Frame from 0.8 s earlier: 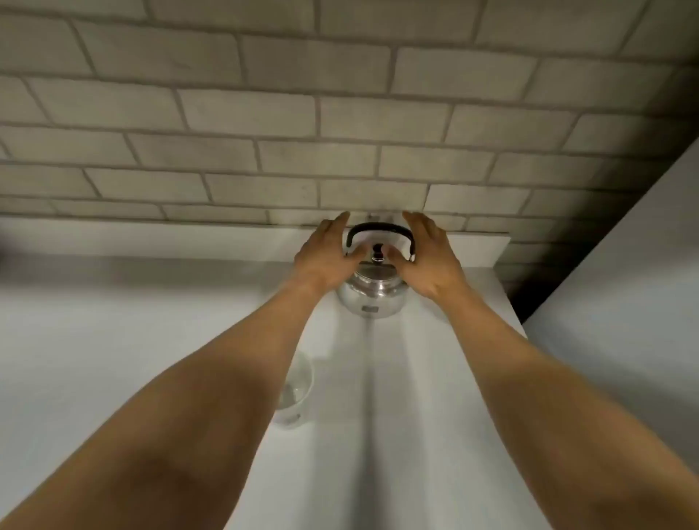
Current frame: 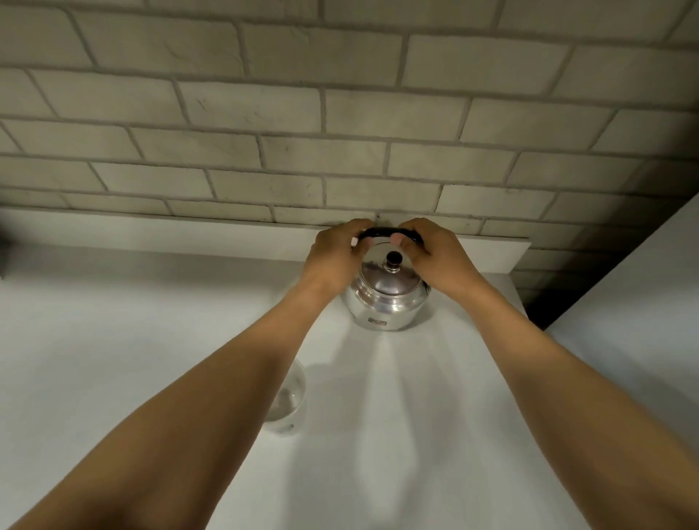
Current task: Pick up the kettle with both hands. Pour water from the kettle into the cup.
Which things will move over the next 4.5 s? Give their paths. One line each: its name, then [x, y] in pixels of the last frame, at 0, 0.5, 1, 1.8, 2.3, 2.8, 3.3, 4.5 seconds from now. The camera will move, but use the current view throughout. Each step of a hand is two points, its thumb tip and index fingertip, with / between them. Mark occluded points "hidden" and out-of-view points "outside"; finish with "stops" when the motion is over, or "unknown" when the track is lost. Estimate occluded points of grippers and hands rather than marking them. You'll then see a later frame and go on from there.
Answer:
silver kettle with black handle: [387, 284] [410, 358] [406, 423] [402, 418] [404, 412] [402, 402] [407, 397] [410, 400]
left hand: [370, 239]/[370, 223] [413, 372]/[395, 318] [407, 444]/[383, 379] [397, 430]/[371, 370] [396, 421]/[367, 366] [391, 406]/[363, 357] [394, 401]/[366, 348] [388, 401]/[360, 345]
right hand: [396, 236]/[394, 237] [403, 281]/[407, 287] [381, 353]/[388, 350] [303, 355]/[313, 335] [285, 355]/[294, 340] [258, 358]/[278, 335] [260, 354]/[277, 332] [260, 350]/[278, 331]

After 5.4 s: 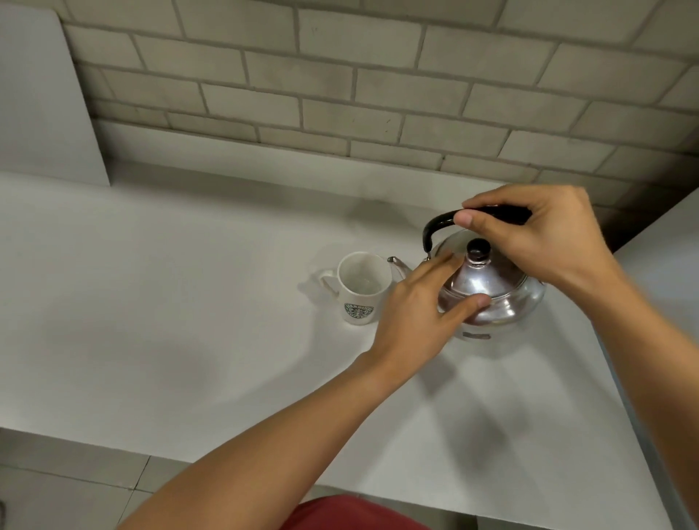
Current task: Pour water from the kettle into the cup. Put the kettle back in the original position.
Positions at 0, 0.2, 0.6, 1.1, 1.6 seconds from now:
silver kettle with black handle: [481, 284] [489, 288] [501, 288] [480, 221] [444, 209]
left hand: [483, 293]/[461, 255] [464, 282]/[446, 274] [468, 237]/[474, 223] [450, 177]/[451, 178] [420, 172]/[424, 175]
right hand: [461, 215]/[463, 205] [494, 216]/[496, 205] [520, 229]/[529, 221] [535, 184]/[519, 174] [486, 172]/[473, 170]

